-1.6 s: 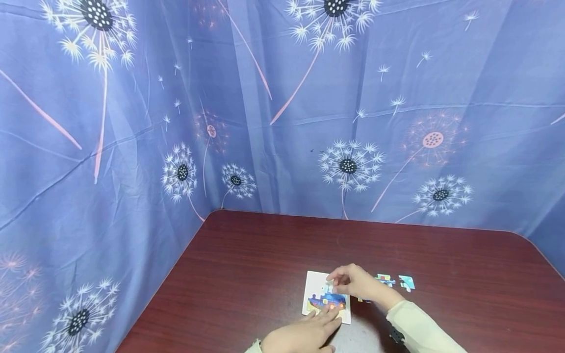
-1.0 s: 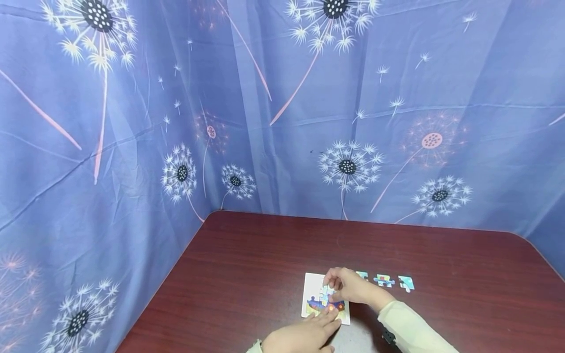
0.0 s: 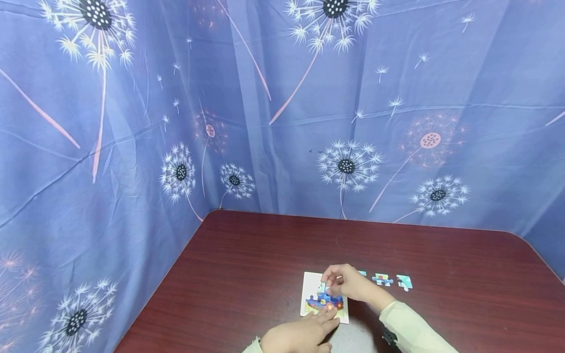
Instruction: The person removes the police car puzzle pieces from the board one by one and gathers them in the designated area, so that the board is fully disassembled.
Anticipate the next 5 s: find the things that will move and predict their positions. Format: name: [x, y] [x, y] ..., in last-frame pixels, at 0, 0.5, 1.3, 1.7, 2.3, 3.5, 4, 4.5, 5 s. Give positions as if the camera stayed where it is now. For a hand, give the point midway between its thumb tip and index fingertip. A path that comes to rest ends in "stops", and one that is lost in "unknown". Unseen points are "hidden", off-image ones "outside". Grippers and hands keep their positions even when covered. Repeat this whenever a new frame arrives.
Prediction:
blue and white center puzzle piece: [324, 292] [332, 288] [367, 287] [383, 292] [386, 296] stops
right hand: [327, 289] [335, 280] [372, 279] [387, 286] [390, 291] [390, 291] [366, 283] [342, 288] [339, 298]

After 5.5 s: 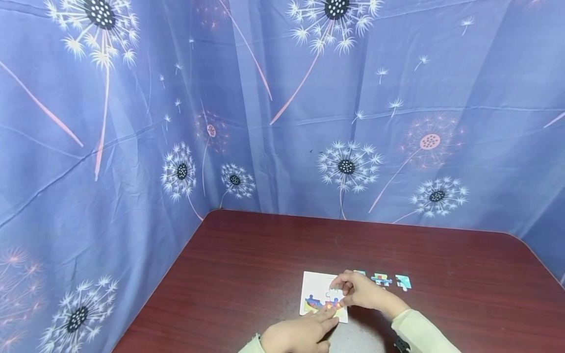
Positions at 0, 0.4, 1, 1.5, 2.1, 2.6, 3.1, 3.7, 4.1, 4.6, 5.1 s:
light blue edge puzzle piece: [335, 294] [335, 294] [339, 287] [358, 283] [394, 287] [407, 296] [407, 299] stops
right hand: [339, 298] [339, 294] [343, 282] [361, 278] [400, 283] [414, 292] [414, 295] [413, 295] [413, 296] [409, 284] [382, 274]

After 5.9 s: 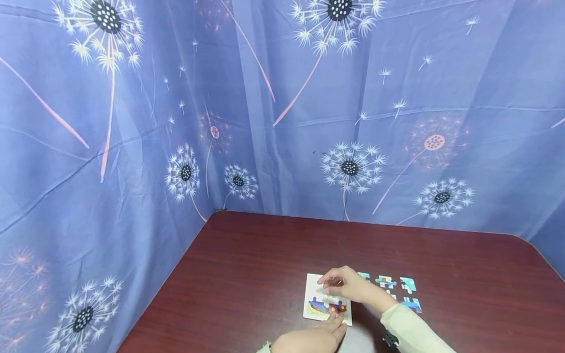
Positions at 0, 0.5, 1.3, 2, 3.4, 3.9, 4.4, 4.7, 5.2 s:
yellow and dark blue corner puzzle piece: [315, 307] [315, 307] [315, 307] [314, 305] [362, 296] [368, 313] [369, 317] stops
right hand: [324, 288] [319, 300] [319, 303] [319, 299] [366, 288] [373, 305] [372, 310] stops

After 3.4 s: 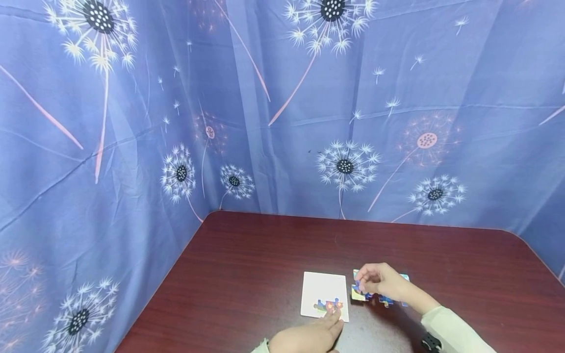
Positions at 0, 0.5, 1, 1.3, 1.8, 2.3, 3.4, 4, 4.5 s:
yellow and dark blue corner puzzle piece: [358, 293] [364, 309] [365, 313] stops
right hand: [362, 284] [369, 301] [368, 306] [367, 307] [367, 306] [356, 295] [323, 304] [325, 303] [326, 297]

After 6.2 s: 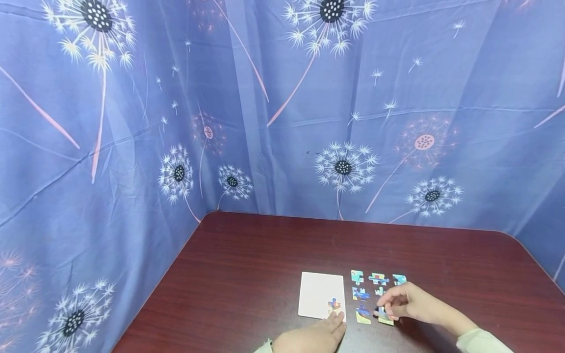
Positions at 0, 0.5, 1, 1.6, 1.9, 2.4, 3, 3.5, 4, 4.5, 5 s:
left hand: [350, 344] [350, 344] [351, 346] [352, 346] [352, 346] [344, 331] [318, 296] [314, 296] stops
right hand: [387, 310] [385, 310] [386, 311] [385, 313] [385, 311] [373, 302] [347, 300] [340, 307] [339, 309] [339, 308] [340, 303]

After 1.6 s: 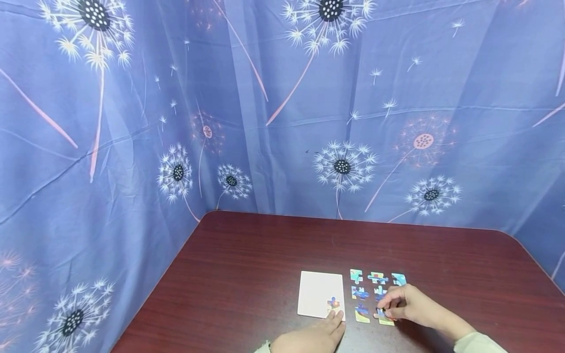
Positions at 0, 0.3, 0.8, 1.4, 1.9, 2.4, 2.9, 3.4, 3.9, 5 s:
red and yellow corner puzzle piece: [333, 306] [333, 306] [333, 306] [333, 306] [334, 305] [334, 305] [334, 305] [335, 305] [350, 296] [407, 314]
left hand: [351, 345] [351, 344] [343, 330] [318, 295] [314, 296] stops
right hand: [384, 312] [384, 310] [372, 301] [346, 299] [339, 306] [338, 307] [338, 307] [339, 302] [352, 293] [414, 308]

